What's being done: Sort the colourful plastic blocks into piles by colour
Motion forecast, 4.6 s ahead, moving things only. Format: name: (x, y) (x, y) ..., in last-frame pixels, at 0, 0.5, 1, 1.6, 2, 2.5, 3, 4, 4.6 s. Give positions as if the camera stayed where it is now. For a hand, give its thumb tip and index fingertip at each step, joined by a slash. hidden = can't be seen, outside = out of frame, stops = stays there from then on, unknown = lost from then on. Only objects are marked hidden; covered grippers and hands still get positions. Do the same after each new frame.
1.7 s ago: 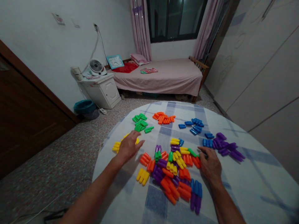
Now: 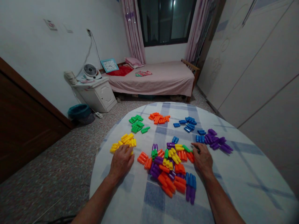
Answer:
heap of mixed-colour blocks: (169, 167) (169, 167) (172, 168) (172, 162) (170, 157) (173, 161) stops
handful of orange blocks: (145, 160) (153, 154) (156, 149) (161, 143) (161, 143) (161, 143) (162, 138) (161, 144) (164, 144)
blue three-prong block: (191, 180) (191, 180) (191, 180) (195, 182) (193, 167) stops
left hand: (133, 154)/(134, 150) (151, 158)/(153, 149) (165, 171)/(157, 151) (194, 210)/(200, 192) (186, 172)/(190, 167) (160, 150)/(156, 142) (159, 139)/(158, 133) (163, 145)/(162, 142) (165, 148)/(165, 141)

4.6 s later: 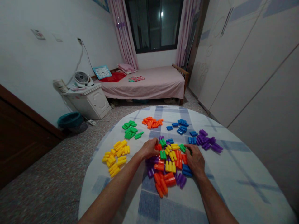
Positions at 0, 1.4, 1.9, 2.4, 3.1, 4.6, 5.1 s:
handful of orange blocks: (157, 148) (151, 130) stops
handful of green blocks: hidden hidden hidden hidden (161, 154) (149, 142) (154, 144)
green two-prong block: (183, 148) (183, 148) (182, 148) (175, 148) (178, 150) (168, 139) hidden
left hand: (159, 152)/(158, 145) (153, 123)/(149, 120) (147, 142)/(148, 142) (147, 143)/(150, 143) (151, 145)/(153, 145) (148, 140)/(150, 138) (157, 148)/(156, 139)
right hand: (188, 150)/(184, 147) (188, 150)/(184, 147) (185, 150)/(183, 145) (183, 151)/(182, 146) (188, 151)/(187, 147) (174, 143)/(174, 139) (172, 139)/(172, 136)

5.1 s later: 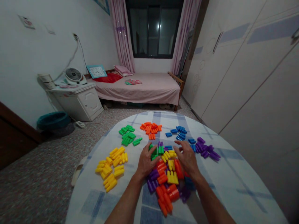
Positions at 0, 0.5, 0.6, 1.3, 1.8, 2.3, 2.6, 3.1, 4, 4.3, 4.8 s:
handful of green blocks: (154, 151) (157, 152) (159, 151) (155, 154) (151, 149) (132, 131) (133, 131) (137, 132) stops
handful of purple blocks: hidden hidden hidden (167, 151) (167, 151) (167, 151) (167, 151) (167, 151) (169, 154) (167, 154) (175, 145)
left hand: (158, 156)/(157, 146) (158, 157)/(158, 145) (161, 157)/(162, 145) (154, 162)/(159, 152) (151, 155)/(155, 149) (132, 135)/(134, 130) (143, 138)/(145, 132) (166, 155)/(167, 148) (148, 154)/(151, 151) stops
right hand: (175, 147)/(174, 144) (189, 160)/(186, 157) (189, 159)/(186, 157) (189, 160)/(185, 157) (189, 160)/(185, 157) (189, 160)/(185, 158) (189, 160)/(185, 158) (189, 160)/(185, 158) (174, 157)/(168, 150) (171, 159)/(166, 152) (173, 149)/(171, 144)

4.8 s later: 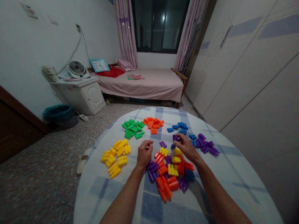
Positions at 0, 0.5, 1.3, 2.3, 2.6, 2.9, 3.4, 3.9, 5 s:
handful of purple blocks: (177, 138) (163, 140) (206, 147) (204, 151) stops
wide blue block: (193, 143) (193, 143) (193, 143) (187, 134) (184, 136) hidden hidden hidden hidden
small blue block: (173, 146) (173, 146) (173, 146) (173, 146) (169, 143) (173, 135) stops
blue three-prong block: (189, 175) (189, 175) (189, 175) (189, 175) (189, 175) (189, 175) (189, 175) (188, 166) hidden
left hand: (151, 145)/(154, 144) (151, 143)/(153, 142) (152, 143)/(153, 143) (151, 144)/(153, 143) (151, 144)/(153, 144) (151, 145)/(153, 144) (151, 145)/(153, 144) (152, 145)/(153, 144) (165, 157)/(166, 150)
right hand: (174, 142)/(173, 138) (163, 140)/(164, 139) (206, 147)/(206, 143) (191, 139)/(188, 138) (172, 145)/(171, 141) (174, 139)/(173, 134) (193, 181)/(186, 170) (191, 170)/(186, 165) (187, 154)/(182, 152)

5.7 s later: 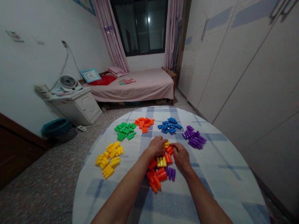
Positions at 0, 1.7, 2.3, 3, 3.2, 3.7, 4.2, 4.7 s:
handful of yellow blocks: (166, 145) hidden (109, 146) stops
yellow three-prong block: (162, 162) (162, 162) (164, 161) (108, 150) (109, 155) stops
handful of orange blocks: hidden (168, 154) (168, 154) (168, 154) (167, 153) (168, 153) (171, 152) (157, 142)
right hand: (175, 148)/(170, 147) (174, 148)/(170, 147) (174, 148)/(170, 147) (174, 148)/(170, 147) (169, 151)/(167, 145) (166, 153)/(165, 146) (169, 154)/(169, 146) (162, 146)/(166, 136)

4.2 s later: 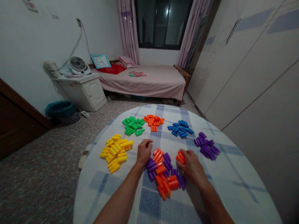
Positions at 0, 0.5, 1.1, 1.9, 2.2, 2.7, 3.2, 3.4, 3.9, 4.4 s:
handful of orange blocks: (181, 157) (166, 144) (157, 138) (157, 132) stops
handful of orange blocks: (158, 159) (158, 159) (158, 159) (160, 158) (160, 155) (159, 156) (159, 155) (159, 150) (160, 139) (162, 132)
small purple block: hidden hidden hidden (156, 156) (161, 147) (159, 145) (151, 141) (150, 140) (150, 146) (150, 152)
left hand: (150, 144)/(153, 142) (147, 142)/(149, 139) (148, 140)/(149, 138) (148, 140)/(150, 138) (152, 141)/(153, 139) (157, 145)/(158, 144) (149, 141)/(151, 140) (148, 141)/(149, 139) stops
right hand: (178, 159)/(179, 150) (172, 149)/(176, 139) (159, 144)/(157, 144) (160, 168)/(154, 151) (164, 155)/(160, 142) (164, 149)/(159, 141) (161, 160)/(155, 150) (159, 155)/(155, 145) (162, 145)/(163, 148) (165, 148)/(163, 144)

